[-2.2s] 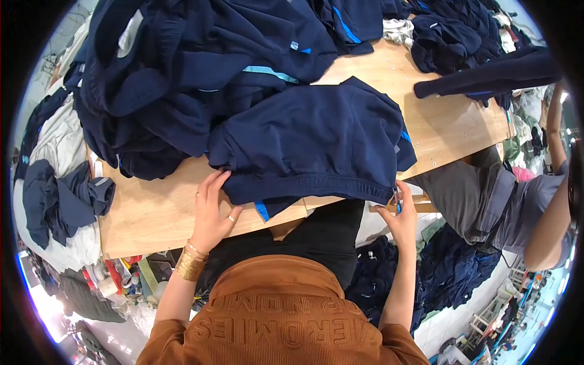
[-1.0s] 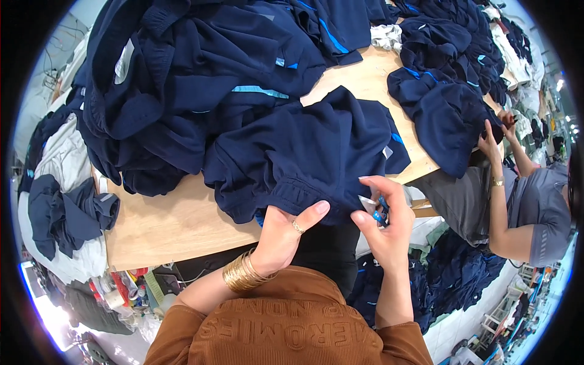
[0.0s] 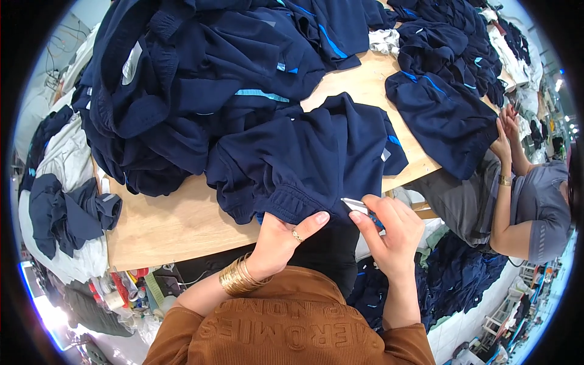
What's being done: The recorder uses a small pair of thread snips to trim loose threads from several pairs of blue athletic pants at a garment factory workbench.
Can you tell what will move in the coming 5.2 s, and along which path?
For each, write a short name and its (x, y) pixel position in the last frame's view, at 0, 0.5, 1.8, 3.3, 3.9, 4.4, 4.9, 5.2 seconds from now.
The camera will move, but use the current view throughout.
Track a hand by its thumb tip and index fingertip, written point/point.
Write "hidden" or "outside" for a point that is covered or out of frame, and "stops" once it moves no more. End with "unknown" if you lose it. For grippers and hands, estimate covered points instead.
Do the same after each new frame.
blue-handled thread snips: (362, 210) (356, 217) (359, 225) (363, 246) (383, 252) (403, 237) (368, 229) (364, 226)
left hand: (324, 213)/(321, 197) (327, 213)/(325, 203) (328, 225)/(323, 206) (339, 238)/(334, 209) (341, 240)/(337, 212) (340, 231)/(336, 211) stops
right hand: (352, 213)/(366, 204) (349, 223)/(363, 212) (345, 230)/(359, 216) (358, 228)/(356, 214) (349, 231)/(354, 218) (368, 229)/(391, 209) (353, 233)/(370, 221) (352, 231)/(367, 221)

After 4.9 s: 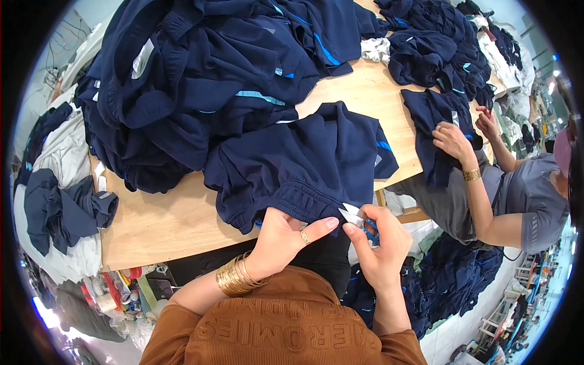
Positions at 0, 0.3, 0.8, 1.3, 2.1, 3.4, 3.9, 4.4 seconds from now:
navy athletic shorts with blue stripe: (299, 167) (300, 166) (302, 165) (303, 166) (295, 176) (270, 187) (273, 189) (239, 199)
blue-handled thread snips: (360, 221) (356, 218) (354, 218) (361, 210) (385, 214) (420, 207) (407, 219) (359, 205)
left hand: (334, 223)/(331, 205) (334, 223)/(331, 203) (332, 221)/(327, 199) (329, 220)/(325, 202) (222, 169)/(249, 158) (160, 171)/(188, 145) (173, 170)/(205, 149) (202, 181)/(208, 155)
right hand: (346, 225)/(362, 213) (345, 223)/(360, 213) (341, 223)/(357, 215) (351, 216)/(363, 209) (358, 209)/(360, 212) (395, 206)/(403, 194) (379, 221)/(392, 204) (324, 212)/(325, 185)

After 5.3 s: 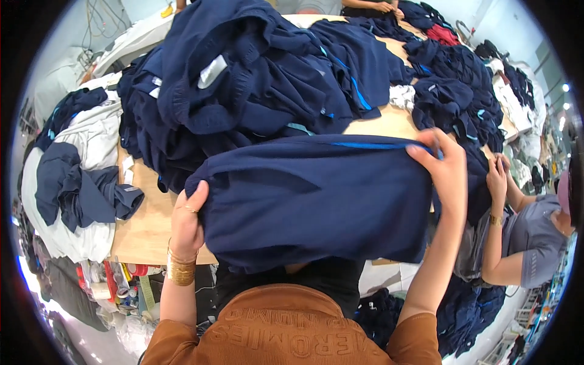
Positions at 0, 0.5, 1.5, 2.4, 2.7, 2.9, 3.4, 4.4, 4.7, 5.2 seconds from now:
navy athletic shorts with blue stripe: (315, 201) (312, 222) (304, 223) (308, 224) (319, 219) (339, 210) (383, 160) (356, 199) (355, 201) (357, 194)
blue-handled thread snips: (438, 153) (401, 202) (348, 202) (404, 212) (400, 207) (415, 200) (441, 200) (411, 207) (412, 206) (386, 201)
left hand: (202, 181)/(220, 174) (248, 221)/(250, 210) (244, 219)/(248, 211) (242, 215)/(245, 204) (287, 197)/(292, 176) (342, 184)/(351, 162) (319, 105)/(320, 85) (313, 224)/(326, 226) (330, 216)/(337, 220) (366, 229)/(357, 235)
right hand: (410, 149)/(418, 140) (392, 201)/(399, 193) (341, 201)/(343, 191) (393, 215)/(396, 214) (392, 209)/(405, 206) (402, 201)/(407, 205) (422, 189)/(443, 158) (392, 208)/(395, 206) (391, 210)/(394, 207) (376, 204)/(378, 199)

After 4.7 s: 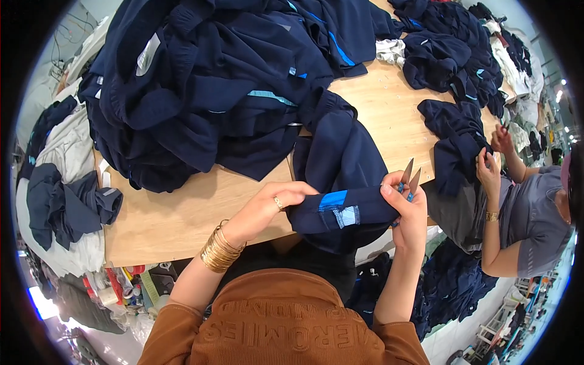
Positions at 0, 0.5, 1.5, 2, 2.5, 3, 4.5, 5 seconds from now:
navy athletic shorts with blue stripe: (338, 178) (338, 170) (354, 169) (362, 165) (363, 164) (363, 166) stops
blue-handled thread snips: (408, 182) (375, 176) (414, 218) (390, 234) (390, 233) (393, 235) (392, 231) (415, 238)
left hand: (307, 199)/(317, 202) (351, 213)/(342, 220) (368, 209)/(366, 200) (374, 215)/(372, 205) (374, 213)/(372, 202) (373, 213)/(371, 199) (374, 215)/(373, 203) (373, 218)/(373, 205)
right hand: (382, 187)/(386, 183) (363, 180)/(366, 173) (391, 224)/(403, 209) (376, 232)/(394, 226) (376, 232)/(393, 227) (383, 236)/(395, 235) (384, 226)/(389, 229) (397, 218)/(406, 213)

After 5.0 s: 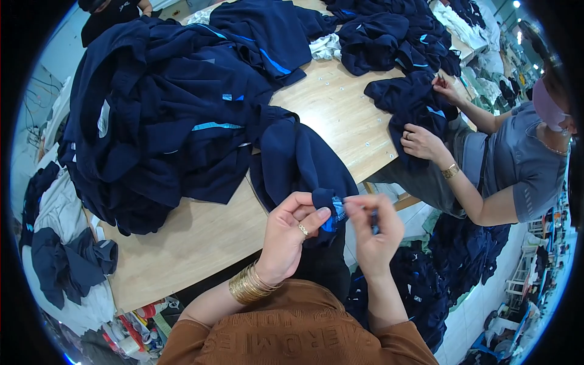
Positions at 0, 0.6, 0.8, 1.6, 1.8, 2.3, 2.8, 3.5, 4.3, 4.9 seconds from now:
navy athletic shorts with blue stripe: (301, 169) (295, 171) (296, 173) (283, 175) (291, 173) (289, 174) (284, 176) stops
blue-handled thread snips: (374, 220) (368, 209) (374, 201) (331, 195) (331, 199) (339, 208) (343, 216) (328, 208) (349, 221) (347, 214)
left hand: (323, 211)/(321, 199) (317, 208)/(315, 180) (323, 222)/(326, 196) (227, 167)/(229, 156) (249, 196)/(249, 188) (257, 185)/(278, 188) (245, 182)/(266, 181) (273, 201)/(288, 199) (276, 201)/(291, 203) (280, 201)/(296, 206)
right hand: (350, 205)/(356, 197) (343, 204)/(346, 201) (351, 191)/(356, 193) (315, 202)/(323, 192) (320, 200)/(325, 194) (335, 207)/(330, 194) (333, 211)/(333, 202) (315, 212)/(328, 196) (316, 214)/(324, 199) (322, 207)/(325, 200)

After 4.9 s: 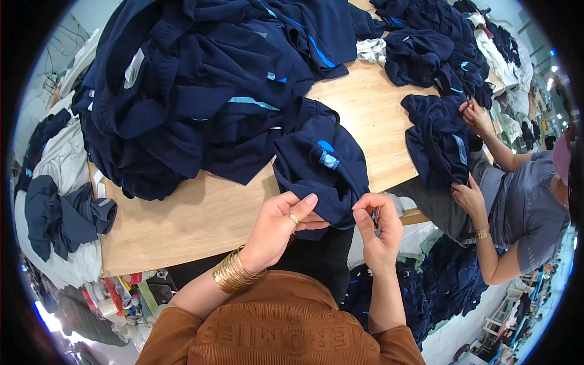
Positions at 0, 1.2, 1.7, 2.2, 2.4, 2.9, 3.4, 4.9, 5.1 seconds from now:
navy athletic shorts with blue stripe: (321, 169) (322, 169) (324, 169) (324, 169) (324, 169) (323, 168) (318, 170) (327, 188) (331, 195)
blue-handled thread snips: (376, 221) (366, 242) (363, 216) (357, 217) (354, 217) (367, 208) (371, 207) (388, 172) (407, 166)
left hand: (313, 195)/(325, 203) (315, 197)/(327, 200) (316, 198)/(330, 201) (316, 196)/(329, 200) (316, 198)/(329, 201) (317, 197)/(329, 202) (280, 183)/(295, 181) (302, 148)/(319, 145) (326, 192)/(331, 178)
right hand: (353, 209)/(358, 203) (347, 231)/(355, 223) (351, 218)/(365, 212) (347, 221)/(361, 214) (345, 222)/(359, 214) (357, 211)/(370, 206) (353, 196)/(360, 199) (374, 175)/(370, 169) (392, 167)/(383, 163)

